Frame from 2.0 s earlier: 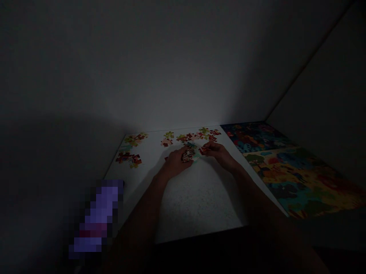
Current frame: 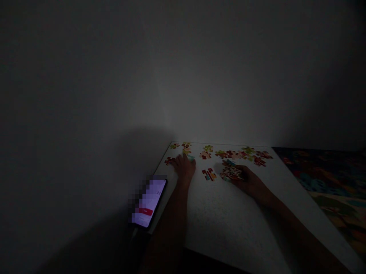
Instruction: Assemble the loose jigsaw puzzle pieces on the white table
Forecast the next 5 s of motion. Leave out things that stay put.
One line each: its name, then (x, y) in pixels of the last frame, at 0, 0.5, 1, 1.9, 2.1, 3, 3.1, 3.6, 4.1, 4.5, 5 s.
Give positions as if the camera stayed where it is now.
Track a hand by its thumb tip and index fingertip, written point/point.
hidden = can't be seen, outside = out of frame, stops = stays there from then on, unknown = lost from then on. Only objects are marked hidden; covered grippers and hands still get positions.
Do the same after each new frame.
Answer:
pale teal puzzle piece: (190, 158) (196, 161) (219, 163) hidden hidden hidden hidden hidden hidden hidden hidden
lime and pink puzzle piece: (174, 145) (174, 145) (174, 145) (174, 145) (174, 145) (174, 145) (174, 145) (174, 145) (181, 149) hidden hidden
orange and red puzzle piece: (186, 145) (186, 145) (186, 145) (186, 145) (186, 145) (186, 145) (186, 145) (186, 145) (186, 145) (186, 145) (199, 151)
left hand: (192, 160)/(185, 153) (197, 165)/(191, 158) (214, 165)/(220, 157) (226, 175)/(232, 164) (226, 173)/(224, 163) (233, 175)/(229, 163) (231, 174)/(229, 163) (187, 152)/(184, 146) (191, 152)/(186, 151) (195, 152)/(191, 150) unknown
right hand: (230, 178)/(233, 168) (231, 178)/(232, 168) (233, 174)/(237, 165) (234, 180)/(235, 161) (234, 178)/(234, 163) (232, 178)/(238, 159) (233, 177)/(237, 163) (234, 176)/(237, 167) stops

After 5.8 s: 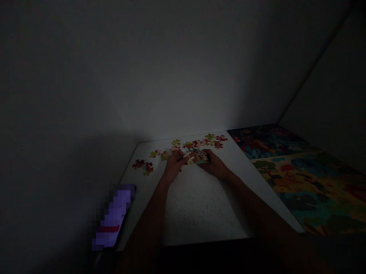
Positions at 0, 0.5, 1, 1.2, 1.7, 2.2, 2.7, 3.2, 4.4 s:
yellow puzzle piece: (165, 155) (165, 155) (165, 155) (165, 155) (165, 155) (166, 156) (167, 156) (169, 155) (195, 163)
left hand: (189, 157)/(183, 158) (191, 162)/(192, 157) (193, 162)/(195, 162) (194, 163)/(194, 163) (193, 164)/(194, 167) (169, 161)/(169, 154) (169, 160)/(164, 157) (169, 158)/(166, 153) (194, 162)/(192, 161)

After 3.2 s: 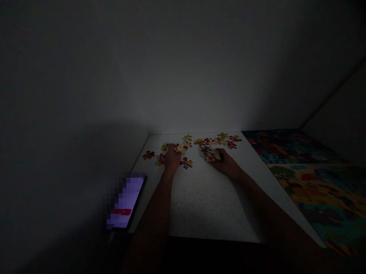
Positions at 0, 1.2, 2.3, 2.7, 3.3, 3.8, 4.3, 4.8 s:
yellow puzzle piece: (181, 149) (207, 160) hidden hidden hidden hidden hidden hidden
left hand: (180, 152)/(177, 147) (205, 158)/(203, 158) (200, 160)/(202, 155) (190, 158)/(185, 152) (189, 155)/(180, 151) (190, 155)/(183, 149) (176, 155)/(170, 149) (170, 157)/(169, 150)

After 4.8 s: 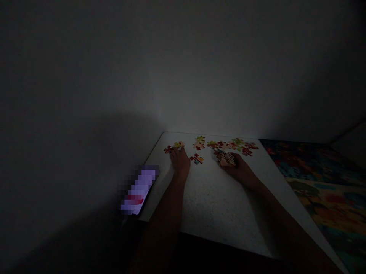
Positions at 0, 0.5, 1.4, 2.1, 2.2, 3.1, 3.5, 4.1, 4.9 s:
left hand: (182, 155)/(182, 148) (183, 153)/(184, 147) (202, 157)/(201, 149) (201, 157)/(202, 152) (201, 157)/(201, 152) (199, 156)/(199, 150) (199, 156)/(193, 149) (203, 156)/(195, 149) (193, 153)/(188, 147)

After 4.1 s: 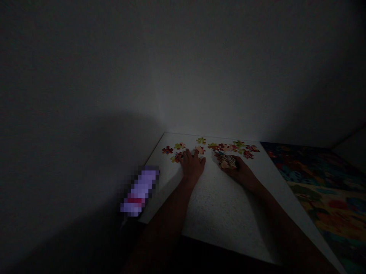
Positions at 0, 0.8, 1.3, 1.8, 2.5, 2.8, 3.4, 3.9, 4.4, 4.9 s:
stack of puzzle pieces: (228, 162) (228, 161) (229, 164) (232, 163) (273, 158) (273, 158) (275, 159) (278, 160) (275, 160) (268, 158)
red and green puzzle piece: (177, 158) (171, 156) (169, 154) (169, 154) (169, 154) (169, 154) (169, 154) (169, 154) (169, 154) hidden
pink and red puzzle piece: (200, 150) (194, 149) (194, 145) (194, 145) (194, 145) (194, 145) hidden hidden hidden hidden
red patterned puzzle piece: (252, 148) (252, 148) (252, 148) (252, 148) (252, 148) (252, 148) (252, 148) (248, 148) (220, 159) (194, 155)
dark red puzzle piece: (248, 155) (248, 155) (248, 155) (248, 155) (246, 153) (237, 152) (238, 152) hidden hidden hidden
left hand: (204, 158)/(196, 150) (194, 155)/(189, 148) (214, 154)/(213, 147) (205, 151)/(204, 146) (244, 159)/(240, 149) (236, 162)/(228, 149) (243, 153)/(235, 144) (251, 155)/(249, 148) (220, 165)/(221, 160) (192, 158)/(183, 151)
right hand: (223, 167)/(227, 157) (223, 167)/(227, 157) (225, 171)/(226, 161) (228, 169)/(231, 161) (266, 155)/(276, 156) (268, 155)/(277, 157) (269, 156)/(278, 157) (270, 156)/(280, 160) (268, 156)/(278, 160) unknown

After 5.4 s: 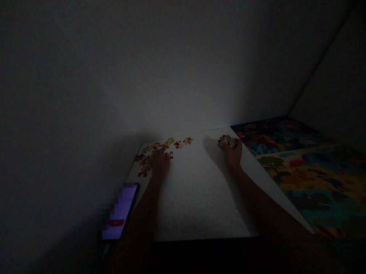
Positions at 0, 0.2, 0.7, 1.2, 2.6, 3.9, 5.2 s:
stack of puzzle pieces: (228, 142) (227, 142) (224, 142) (218, 142) (190, 166) (202, 162) (210, 159)
left hand: (167, 154)/(163, 148) (191, 147)/(189, 140) (180, 150)/(180, 145) (173, 148)/(169, 145) (181, 151)/(185, 146) (196, 159)/(194, 150) (206, 182)/(202, 164)
right hand: (221, 142)/(231, 140) (221, 143)/(230, 140) (218, 143)/(227, 140) (213, 145)/(220, 139) (187, 174)/(182, 165) (209, 192)/(206, 172) (210, 160)/(209, 148)

